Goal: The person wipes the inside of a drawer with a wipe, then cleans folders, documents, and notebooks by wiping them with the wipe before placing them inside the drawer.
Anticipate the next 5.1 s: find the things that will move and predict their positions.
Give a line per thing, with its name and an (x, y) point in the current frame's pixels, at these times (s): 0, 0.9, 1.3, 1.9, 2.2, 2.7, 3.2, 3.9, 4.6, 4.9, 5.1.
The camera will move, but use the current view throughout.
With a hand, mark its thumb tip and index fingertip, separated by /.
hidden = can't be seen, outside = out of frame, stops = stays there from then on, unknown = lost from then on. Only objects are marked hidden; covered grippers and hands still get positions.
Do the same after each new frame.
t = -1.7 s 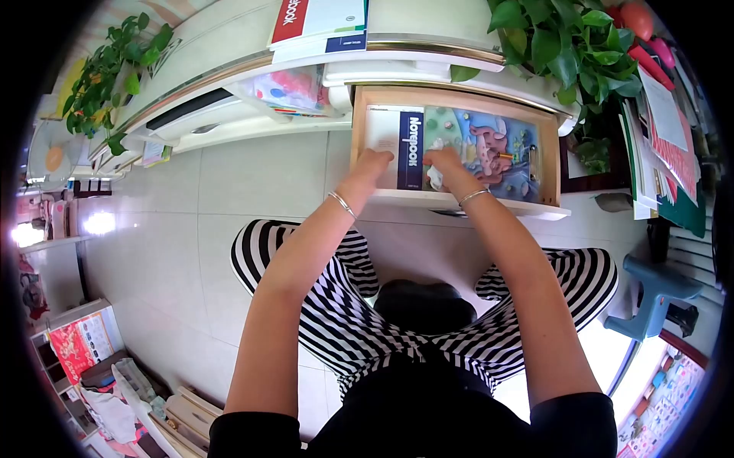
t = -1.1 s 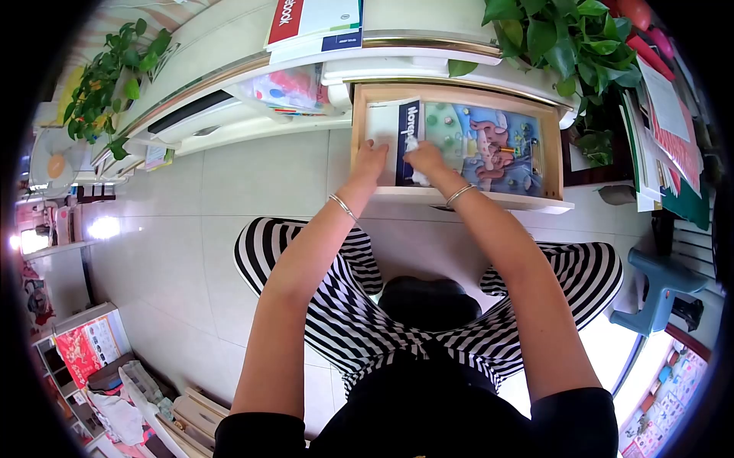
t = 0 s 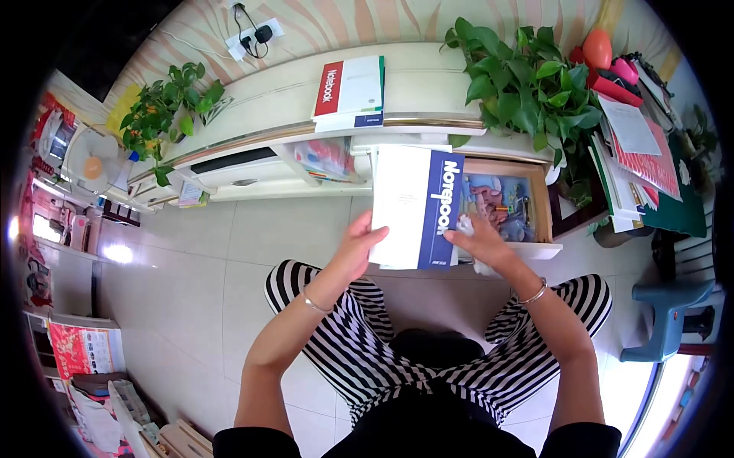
stack of notebooks with white and navy cover: (416, 207) (353, 95) stops
blue cartoon clipboard in plastic wrap: (487, 206) (487, 206) (483, 206) (476, 206) (477, 203) (479, 205) (479, 203) (442, 231) (255, 184) (261, 177) (258, 168)
crumpled white wipe: (473, 243) (515, 219) (527, 216) (520, 207) (503, 200) (522, 209) (539, 227) (544, 226) (408, 93) (431, 118) (427, 170)
left hand: (389, 229)/(392, 210) (393, 198)/(399, 199) (437, 213)/(435, 215) (438, 210)/(438, 207) (439, 207)/(440, 204) (435, 209)/(435, 219) (423, 196)/(422, 207) (375, 285)/(377, 257) (263, 270)/(258, 248) (271, 274)/(269, 251) (267, 273)/(270, 250)
right hand: (448, 235)/(458, 219) (507, 228)/(508, 228) (526, 226)/(532, 223) (519, 215)/(528, 206) (501, 210)/(498, 199) (523, 216)/(526, 214) (531, 206)/(529, 214) (530, 210)/(524, 223) (405, 97)/(421, 96) (411, 89)/(416, 106) (429, 118)/(407, 137)

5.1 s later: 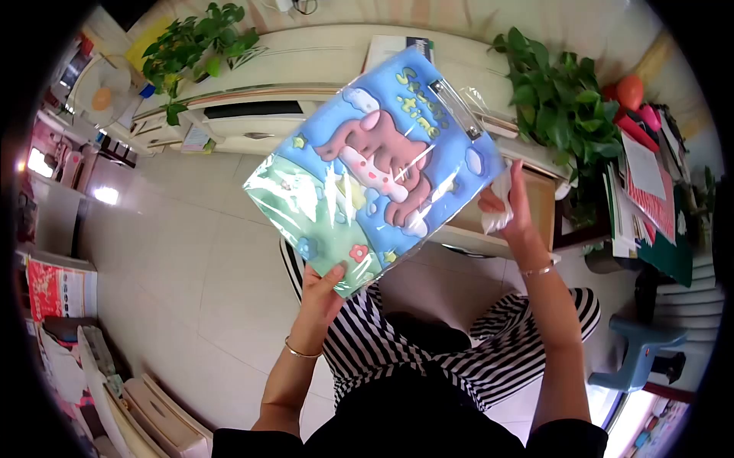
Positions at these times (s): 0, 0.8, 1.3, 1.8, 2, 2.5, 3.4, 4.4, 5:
blue cartoon clipboard in plastic wrap: (374, 169) (423, 195) (441, 211) (437, 216) (436, 208) (484, 201) (481, 225) (497, 220) (535, 252)
crumpled white wipe: (498, 204) (525, 252) (536, 245) (546, 237) (550, 234) (547, 256) (541, 265) (549, 263) hidden
left hand: (341, 265)/(337, 239) (390, 281)/(389, 248) (413, 294)/(412, 259) (412, 294)/(413, 261) (403, 292)/(405, 258) (351, 233)/(362, 209) (441, 171)/(435, 141) (381, 161)/(416, 156) (474, 254)/(497, 249)
right hand: (513, 162)/(489, 169) (526, 212)/(516, 225) (390, 266)/(383, 258) (451, 271)/(445, 263) (529, 228)/(533, 224) (544, 230)/(547, 235) (531, 253)/(531, 253) (554, 237)/(550, 237) (548, 210)/(526, 192)

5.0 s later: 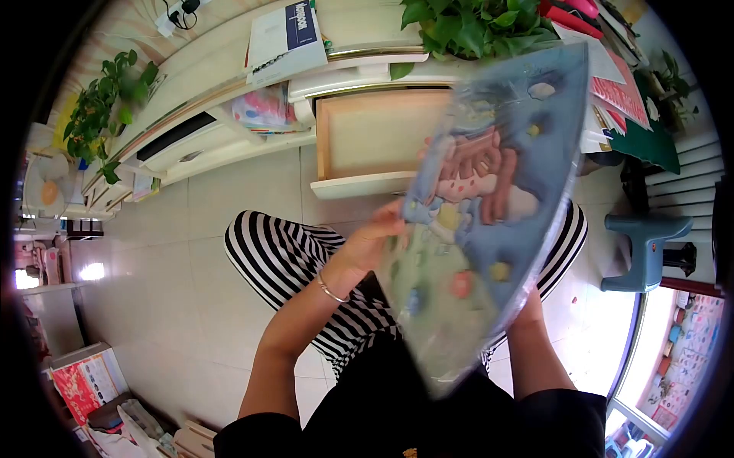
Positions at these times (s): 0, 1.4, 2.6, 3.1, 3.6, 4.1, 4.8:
blue cartoon clipboard in plastic wrap: (476, 200) (394, 179) (396, 208) (414, 190) (239, 117) (285, 39) (319, 27)
crumpled white wipe: hidden hidden (494, 201) (439, 195) (393, 191) (381, 122) (398, 77)
left hand: (405, 223)/(434, 207) (361, 232)/(354, 207) (381, 136)/(385, 102) (327, 81)/(338, 86) (341, 101)/(378, 87) (364, 45)/(391, 46) (340, 49)/(352, 58)
right hand: (481, 151)/(452, 138) (399, 256)/(388, 249) (465, 202)/(456, 194) (488, 123)/(460, 141) (371, 135)/(371, 162) (370, 73)/(374, 81) (371, 50)/(376, 59)

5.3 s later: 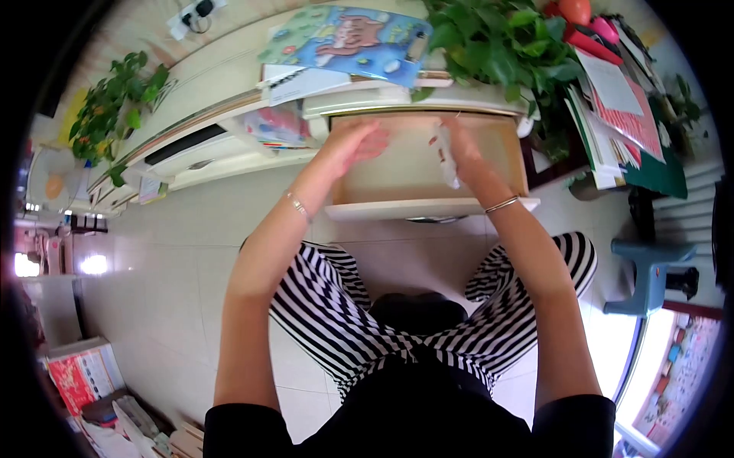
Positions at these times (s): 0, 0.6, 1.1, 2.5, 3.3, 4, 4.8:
crumpled white wipe: (447, 158) (485, 142) (427, 147) (321, 164) (500, 132) (489, 192) (390, 217)
left hand: (378, 122)/(381, 127) (369, 176)/(371, 168) (337, 152)/(330, 136) (318, 161)/(321, 157) (374, 159)/(386, 147) (424, 206)/(428, 190) (370, 197)/(387, 186)
right hand: (442, 116)/(434, 131) (489, 143)/(493, 134) (430, 138)/(431, 131) (332, 163)/(325, 164) (511, 140)/(506, 136) (497, 200)/(493, 196) (395, 217)/(390, 208)

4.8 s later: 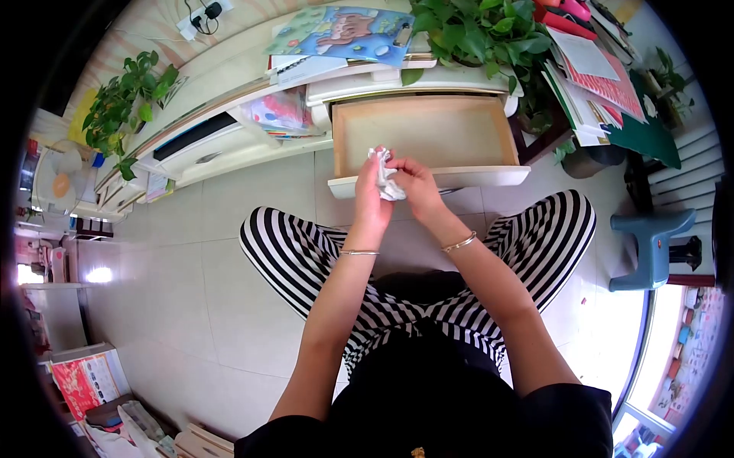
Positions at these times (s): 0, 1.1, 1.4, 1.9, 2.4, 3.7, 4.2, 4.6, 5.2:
blue cartoon clipboard in plastic wrap: (342, 33) (338, 27) (325, 29) (336, 116) (353, 132) (418, 249) (416, 249) (429, 249) (447, 201)
crumpled white wipe: (388, 175) (395, 79) (400, 86) (445, 150) (469, 196) (474, 180) (485, 188) (470, 143) (538, 152)
left hand: (368, 156)/(383, 149) (358, 130)/(364, 125) (345, 122)/(351, 115) (357, 159)/(355, 139) (364, 192)/(370, 168) (347, 166)/(353, 163) (359, 180)/(358, 176) (377, 176)/(373, 155) (358, 168)/(387, 185)
right hand: (392, 175)/(387, 169) (392, 52)/(388, 60) (396, 64)/(393, 66) (449, 152)/(450, 149) (481, 181)/(449, 167) (474, 151)/(466, 152) (473, 169)/(475, 170) (443, 119)/(456, 126) (506, 149)/(508, 154)

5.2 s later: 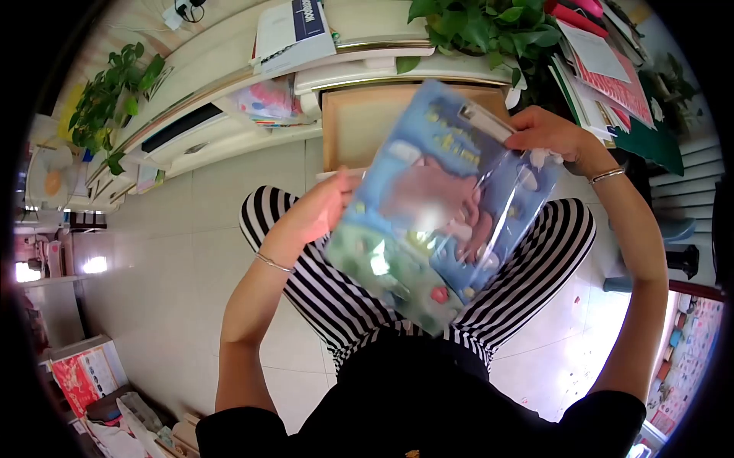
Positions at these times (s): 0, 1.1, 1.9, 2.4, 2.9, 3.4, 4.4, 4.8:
blue cartoon clipboard in plastic wrap: (439, 208) (438, 136) (444, 138) stops
crumpled white wipe: (544, 158) (496, 147) (483, 128) (491, 100) (422, 92) (322, 117) (496, 147) (590, 112)
left hand: (343, 168)/(375, 186) (380, 143)/(383, 138) (401, 149)/(393, 139) (428, 123)/(428, 108) (373, 136)/(380, 133) (325, 143)/(324, 144) (477, 177)/(479, 170) (582, 90)/(581, 86)
right hand: (508, 153)/(510, 157) (486, 133)/(490, 143) (488, 120)/(494, 121) (494, 90)/(493, 90) (429, 86)/(424, 82) (322, 115)/(321, 113) (501, 146)/(500, 146) (602, 97)/(593, 93)

